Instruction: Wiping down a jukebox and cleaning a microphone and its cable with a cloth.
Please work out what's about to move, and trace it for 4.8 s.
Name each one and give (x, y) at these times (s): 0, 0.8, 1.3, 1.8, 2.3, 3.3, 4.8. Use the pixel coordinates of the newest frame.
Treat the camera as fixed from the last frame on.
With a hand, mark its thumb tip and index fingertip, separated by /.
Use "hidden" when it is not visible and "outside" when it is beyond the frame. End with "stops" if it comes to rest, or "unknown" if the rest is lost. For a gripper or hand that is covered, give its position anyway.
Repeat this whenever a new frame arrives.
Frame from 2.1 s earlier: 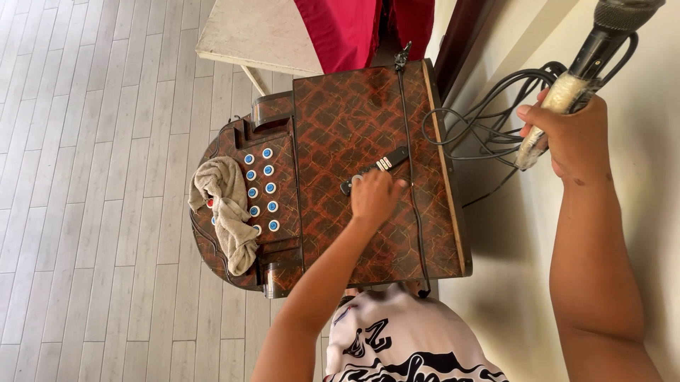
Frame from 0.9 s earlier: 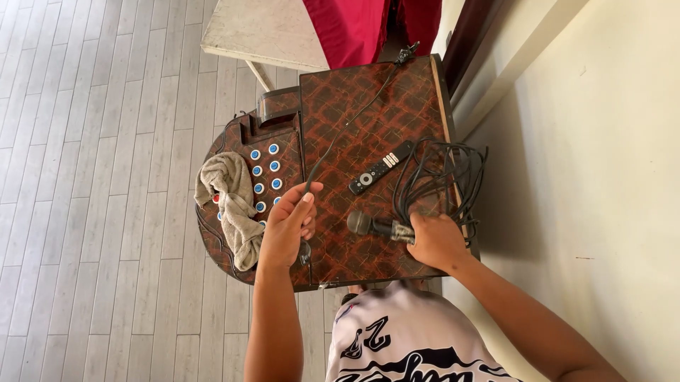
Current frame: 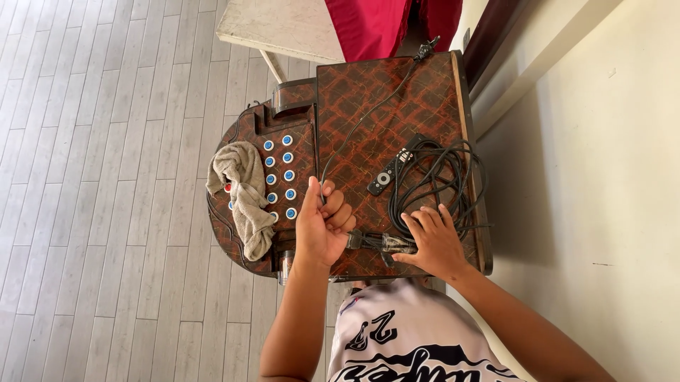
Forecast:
black power cord with plug: (329, 159) (369, 154) (484, 134) (548, 87) (568, 63) (551, 115) hidden
left hand: (312, 180)/(326, 195) (363, 183)/(367, 205) (431, 219)/(433, 209) (443, 218)/(444, 194) (451, 269)/(460, 251) (467, 254)/(472, 228) (350, 228)/(348, 217)
right hand: (393, 257)/(403, 217) (412, 220)/(393, 201) (489, 133)/(479, 120) (545, 96)/(548, 75) (566, 81)/(561, 64) (556, 126)/(544, 121) (515, 194)/(495, 194)

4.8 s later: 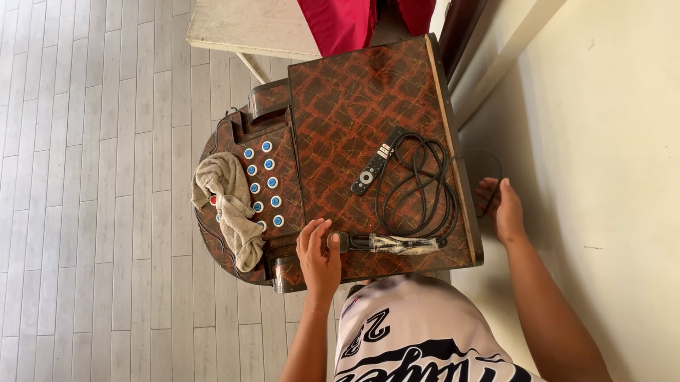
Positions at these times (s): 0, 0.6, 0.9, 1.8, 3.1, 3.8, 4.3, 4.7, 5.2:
wired microphone with coiled black cable: (385, 244) (399, 246) (386, 244) (394, 228) (495, 138) (450, 190) (444, 200) stops
left hand: (334, 235)/(331, 223) (410, 259)/(405, 215) (409, 255)/(404, 232) (358, 234)/(355, 227) (419, 228)/(413, 215) (419, 219)/(410, 218) (417, 219)/(410, 218) (418, 217)/(410, 217) (418, 216)/(413, 211)
right hand: (504, 181)/(484, 181) (479, 196)/(471, 208) (398, 269)/(412, 234) (423, 251)/(427, 230) (487, 177)/(493, 169) (445, 205)/(449, 210) (444, 212)/(443, 214) (444, 204)/(445, 196) (450, 239)/(447, 239)

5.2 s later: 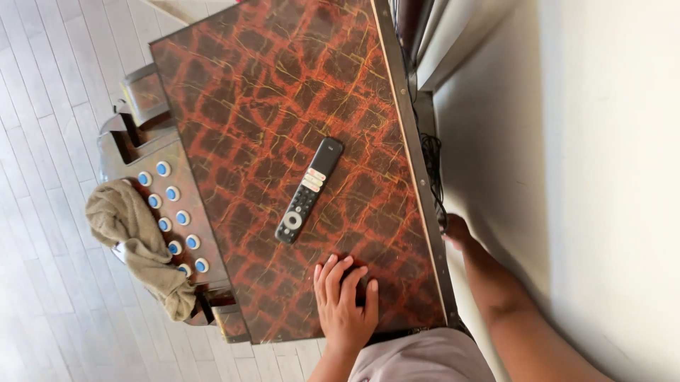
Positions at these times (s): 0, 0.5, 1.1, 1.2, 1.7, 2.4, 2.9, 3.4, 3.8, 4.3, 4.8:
black remote control: (309, 190) (309, 190) (309, 190) (309, 190) (309, 190) (309, 190) (308, 198) (335, 186) (228, 191) (22, 208) outside
left hand: (371, 281)/(365, 269) (363, 309)/(359, 292) (365, 317)/(358, 297) (366, 317)/(358, 296) (362, 319)/(353, 302) (298, 333)/(260, 317) (189, 367)/(155, 342) outside (29, 374)/(7, 356) outside outside
right hand: (441, 221)/(438, 221) (460, 304)/(457, 309) (448, 318)/(455, 307) (447, 317)/(453, 306) (437, 318)/(441, 308) (298, 338)/(290, 289) (249, 266)/(285, 221) (296, 240)/(315, 226) (171, 226)/(192, 223) outside outside

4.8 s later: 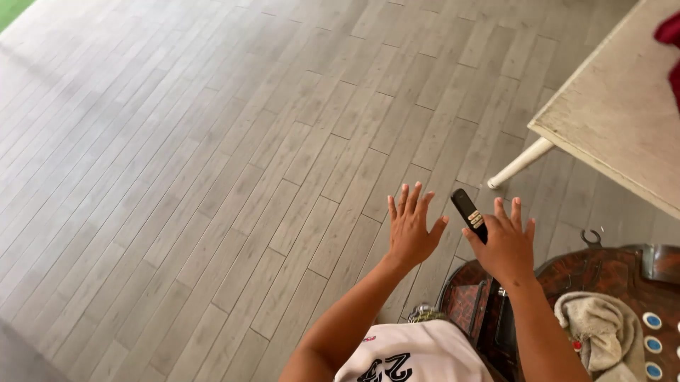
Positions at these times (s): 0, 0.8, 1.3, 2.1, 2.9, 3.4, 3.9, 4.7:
black remote control: (478, 225) (566, 158) (605, 111) (610, 110) (621, 104) stops
beige cleaning cloth: (600, 337) (600, 337) (600, 337) (600, 337) (600, 337) (614, 350) (496, 352) (574, 372)
left hand: (447, 218)/(434, 194) (557, 147)/(574, 126) (581, 112)/(595, 102) (587, 106)/(597, 96) (597, 200)/(598, 203) (655, 329)/(658, 334) (596, 261)/(589, 274) (630, 248)/(626, 249)
right hand: (464, 229)/(483, 218) (559, 160)/(578, 155) (604, 116)/(632, 108) (518, 201)/(521, 215) outside/(622, 374) outside unknown

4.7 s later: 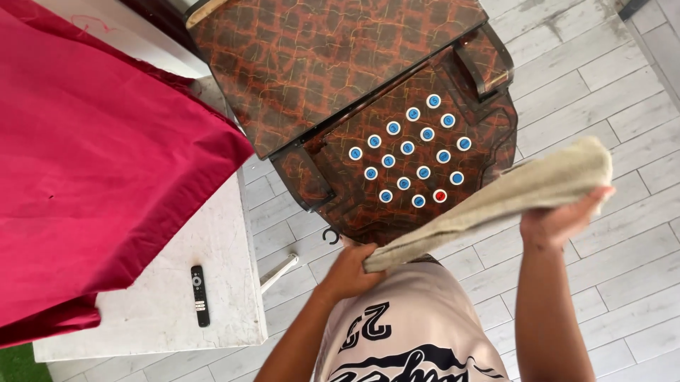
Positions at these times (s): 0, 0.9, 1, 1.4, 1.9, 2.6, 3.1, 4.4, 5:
beige cleaning cloth: (499, 202) (407, 179) (405, 176) (388, 200) (365, 234) (345, 233) (330, 209) (336, 211) (338, 218)
left hand: (389, 271)/(385, 265) (402, 266)/(407, 239) (405, 266)/(408, 238) (377, 287)/(384, 251) (347, 308)/(355, 272) (303, 308)/(316, 291) (305, 294)/(317, 262) (315, 301)/(320, 270) (323, 304)/(325, 274)
right hand: (608, 192)/(577, 153) (361, 120)/(385, 96) (379, 106)/(406, 88) (319, 142)/(351, 121) (353, 194)/(350, 207) (346, 216)/(356, 216) (300, 176)/(311, 142) (313, 195)/(322, 160) (334, 203)/(341, 180)

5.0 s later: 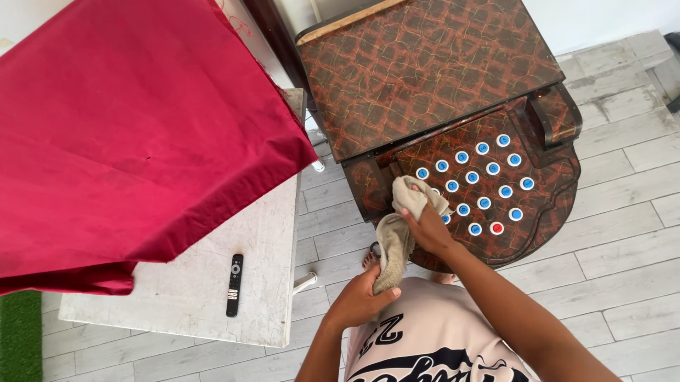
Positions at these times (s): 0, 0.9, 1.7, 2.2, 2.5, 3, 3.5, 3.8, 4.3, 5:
beige cleaning cloth: (402, 225) (424, 214) (418, 203) (431, 225) (440, 238) (438, 239) (433, 240) (437, 239) (431, 259) (418, 256)
left hand: (399, 290)/(395, 268) (418, 287)/(396, 289) (414, 285)/(399, 284) (421, 295)/(396, 295) (432, 310)/(398, 305) (435, 312)/(401, 307) (436, 314)/(401, 308) (434, 311)/(401, 305) (419, 316)/(390, 304) (402, 317)/(376, 298)
right hand: (406, 208)/(411, 190) (417, 183)/(419, 187) (403, 178)/(423, 200) (440, 205)/(457, 228) (436, 212)/(450, 235) (438, 219)/(451, 244) (422, 230)/(428, 209) (430, 229)/(441, 212) (426, 259)/(442, 248) (410, 254)/(430, 235)

